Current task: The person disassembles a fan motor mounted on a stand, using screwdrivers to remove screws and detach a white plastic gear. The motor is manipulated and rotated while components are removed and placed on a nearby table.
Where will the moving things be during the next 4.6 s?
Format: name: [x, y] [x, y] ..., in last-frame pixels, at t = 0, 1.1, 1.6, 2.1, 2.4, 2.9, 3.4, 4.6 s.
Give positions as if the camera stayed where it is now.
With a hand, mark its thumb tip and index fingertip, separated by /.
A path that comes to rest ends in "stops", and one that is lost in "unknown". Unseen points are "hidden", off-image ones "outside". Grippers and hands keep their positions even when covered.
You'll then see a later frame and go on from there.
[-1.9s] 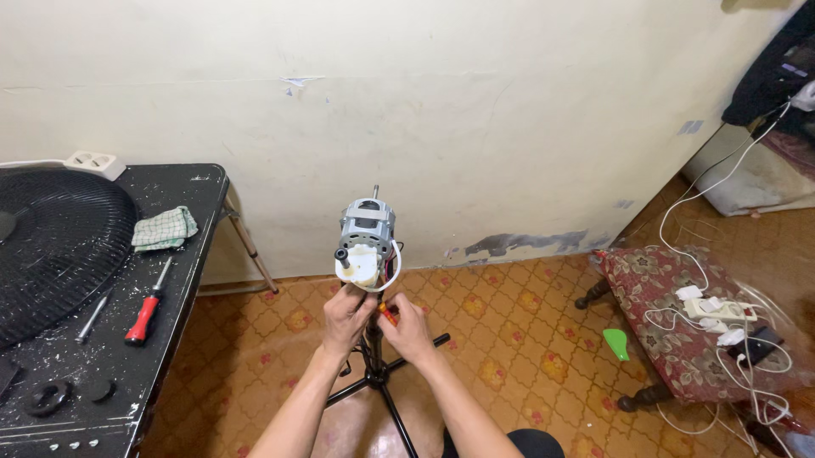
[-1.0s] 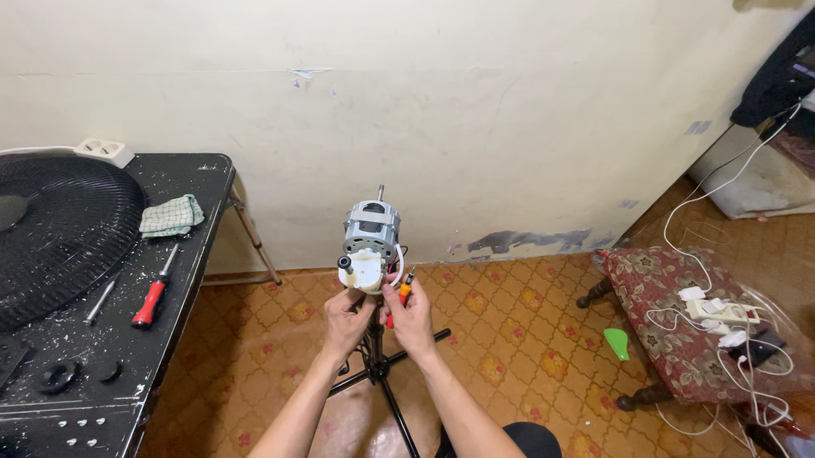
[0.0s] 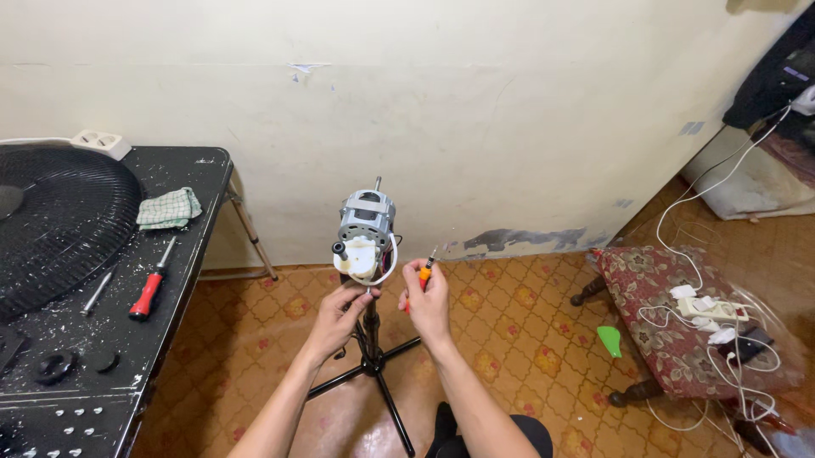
orange-handled screwdriver: [423, 276] [364, 332] [328, 331] [249, 354] [256, 335] [251, 326] [206, 319] [224, 344]
small silver screw: [369, 290] [332, 322] [295, 337] [227, 360] [216, 350] [193, 326] hidden hidden
left hand: [369, 297]/[376, 293] [329, 328]/[334, 324] [271, 334]/[295, 317] [149, 342]/[223, 282] [138, 337]/[204, 275] [107, 313]/[177, 249] [132, 307]/[183, 282] [34, 413]/[29, 406]
right hand: [406, 268]/[404, 271] [345, 328]/[341, 315] [307, 337]/[303, 333] [234, 369]/[225, 341] [226, 348]/[221, 334] [216, 330]/[215, 316] [182, 328]/[174, 312] [197, 357]/[192, 354]

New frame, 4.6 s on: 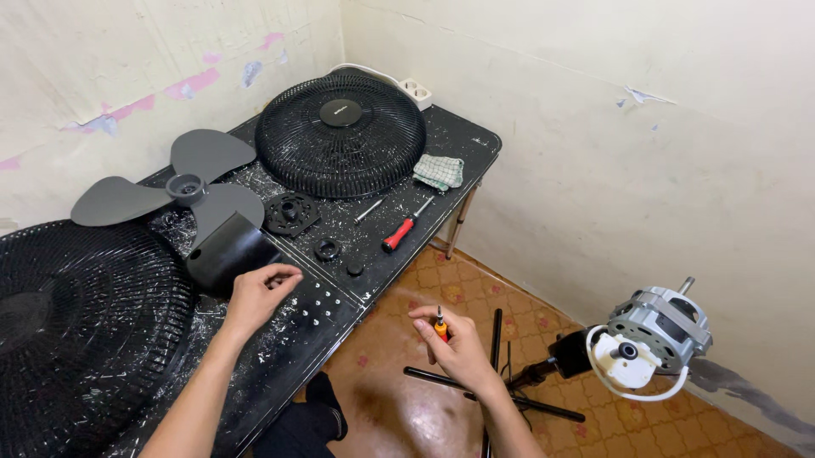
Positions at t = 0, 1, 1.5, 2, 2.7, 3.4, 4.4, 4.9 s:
orange-handled screwdriver: [441, 328] [446, 345] [447, 349] [446, 349] [438, 345] [443, 339] [457, 351] [517, 396]
left hand: [297, 279]/[296, 271] [300, 295]/[301, 287] [301, 296]/[300, 288] [287, 286]/[291, 272] [291, 304]/[292, 297] [292, 291]/[287, 277] [309, 283]/[302, 275] [441, 285]/[439, 254]
right hand: [418, 324]/[413, 318] [425, 340]/[420, 335] [425, 342]/[421, 338] [424, 343]/[420, 339] [419, 341]/[414, 336] [424, 335]/[421, 330] [437, 350]/[434, 338] [499, 399]/[495, 391]

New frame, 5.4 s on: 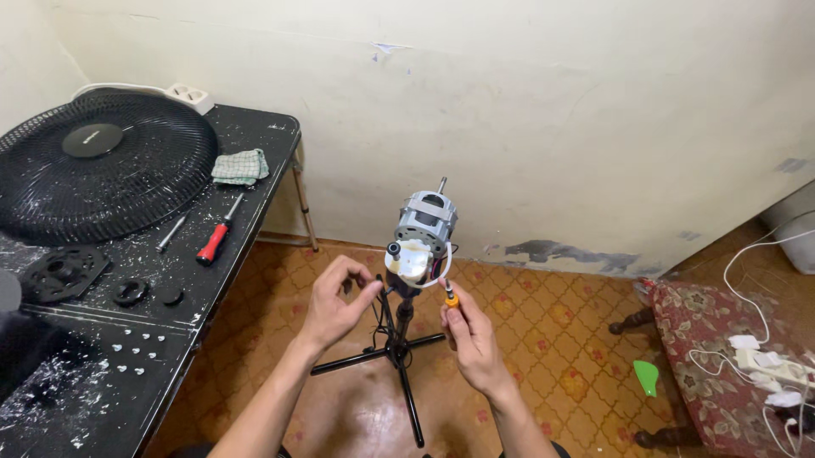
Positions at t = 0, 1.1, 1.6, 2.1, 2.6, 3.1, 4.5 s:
orange-handled screwdriver: [452, 302] [280, 276] [186, 224] [198, 222] [204, 227] [199, 234] [199, 234]
white plastic gearbox with black knob: [410, 261] [410, 261] [410, 261] [410, 261] [410, 261] [410, 261] [436, 225]
silver fan motor on black stand: [427, 220] [427, 220] [432, 218] [441, 227] [441, 228] [429, 220] [436, 192]
left hand: [385, 289]/[372, 268] [273, 268]/[284, 249] [190, 230]/[182, 222] [200, 228]/[192, 224] [206, 225]/[190, 221] [287, 216]/[281, 184] [443, 252]/[418, 170]
right hand: [451, 312]/[440, 284] [440, 296]/[445, 287] [424, 276]/[437, 250] [421, 292]/[420, 278] [422, 294]/[422, 277] [431, 286]/[443, 255] [414, 275]/[414, 246]

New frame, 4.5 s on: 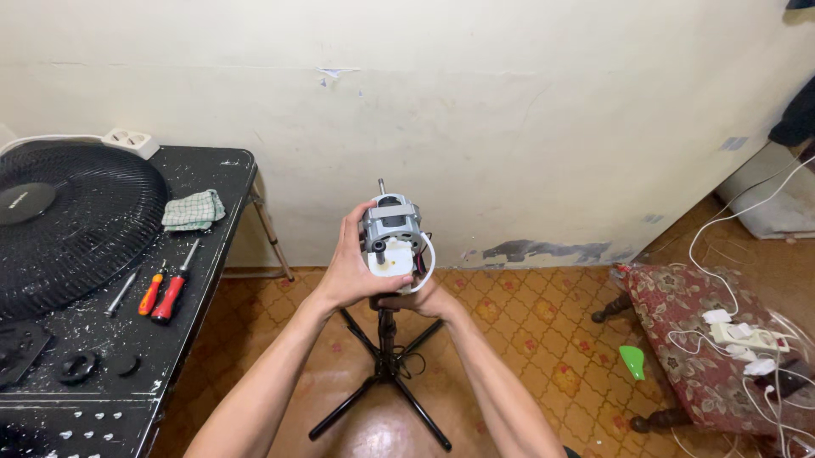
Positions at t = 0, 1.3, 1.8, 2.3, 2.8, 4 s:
left hand: [407, 281]/[369, 200] [390, 275]/[376, 196] [388, 281]/[381, 199] [395, 282]/[384, 202] [403, 278]/[386, 202] [407, 278]/[382, 204]
right hand: [385, 304]/[382, 273] [417, 273]/[412, 267] [404, 299]/[411, 289] [408, 287]/[407, 278] [395, 277]/[413, 284] [417, 278]/[427, 270]

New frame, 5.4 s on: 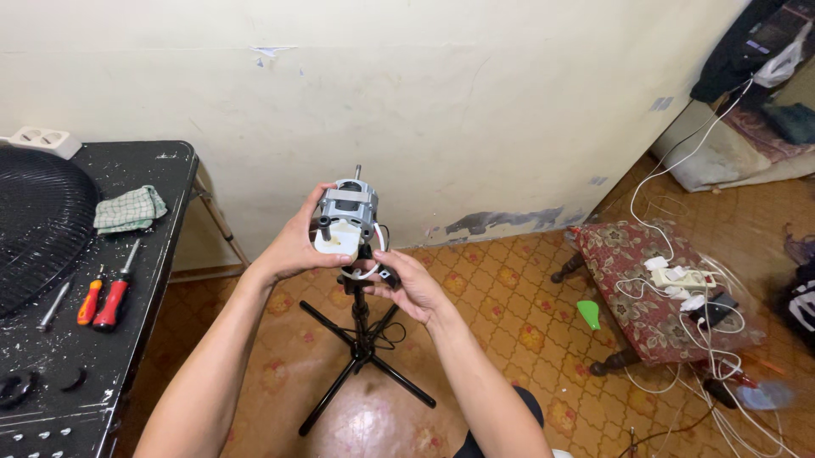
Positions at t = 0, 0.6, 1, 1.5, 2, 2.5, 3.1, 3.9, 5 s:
white plastic gearbox with black knob: [339, 238] [336, 238] [336, 239] [346, 240] [357, 231] [389, 217] [394, 219] [430, 241] [429, 257]
silver fan motor on black stand: [349, 204] [348, 204] [347, 204] [349, 203] [347, 197] [354, 199] [361, 195] [368, 210] [361, 213]
left hand: [347, 261]/[332, 182] [346, 261]/[332, 182] [346, 261]/[328, 184] [360, 259]/[328, 185] [377, 249]/[318, 183] [364, 238]/[322, 193] [373, 241]/[382, 184] [376, 240]/[384, 191] [367, 241]/[363, 185]
right hand: [380, 251]/[368, 256] [406, 250]/[387, 251] [400, 240]/[393, 226] [399, 203]/[404, 189] [351, 271]/[380, 222] [379, 236]/[389, 196] [378, 238]/[394, 202] [459, 243]/[425, 230] [462, 251]/[425, 243]

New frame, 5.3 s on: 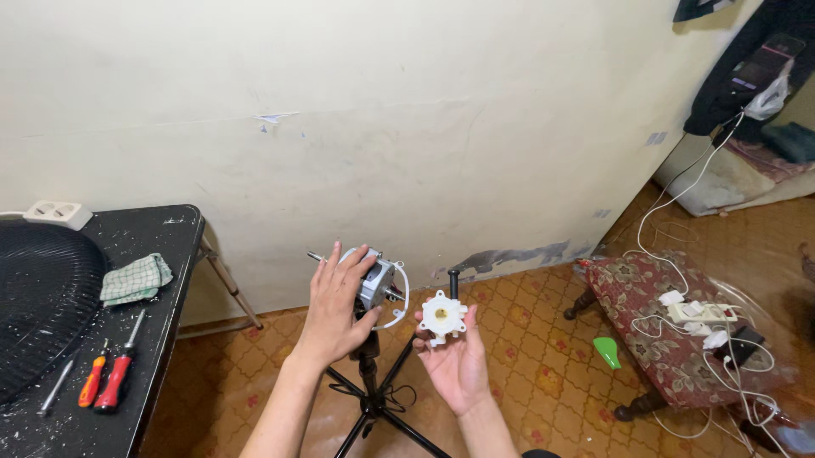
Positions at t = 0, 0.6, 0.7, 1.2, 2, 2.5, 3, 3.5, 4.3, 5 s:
white plastic gearbox with black knob: [442, 317] [432, 313] [438, 312] [436, 309] [405, 309] [360, 328] [306, 343] [235, 366] [147, 395] [118, 427]
left hand: [376, 311]/[371, 255] [383, 311]/[375, 257] [383, 311]/[375, 259] [380, 314]/[373, 260] [394, 355]/[389, 316] [349, 361]/[338, 327] [300, 382]/[279, 348] [234, 405]/[200, 379] [157, 431]/[100, 421] outside
right hand: [478, 306]/[433, 301] [460, 300]/[417, 291] [466, 298]/[421, 289] [470, 296]/[427, 289] [393, 324]/[416, 293] [379, 341]/[373, 314] [325, 362]/[320, 335] [257, 385]/[249, 361] [189, 392]/[178, 361] [125, 457]/[126, 394]

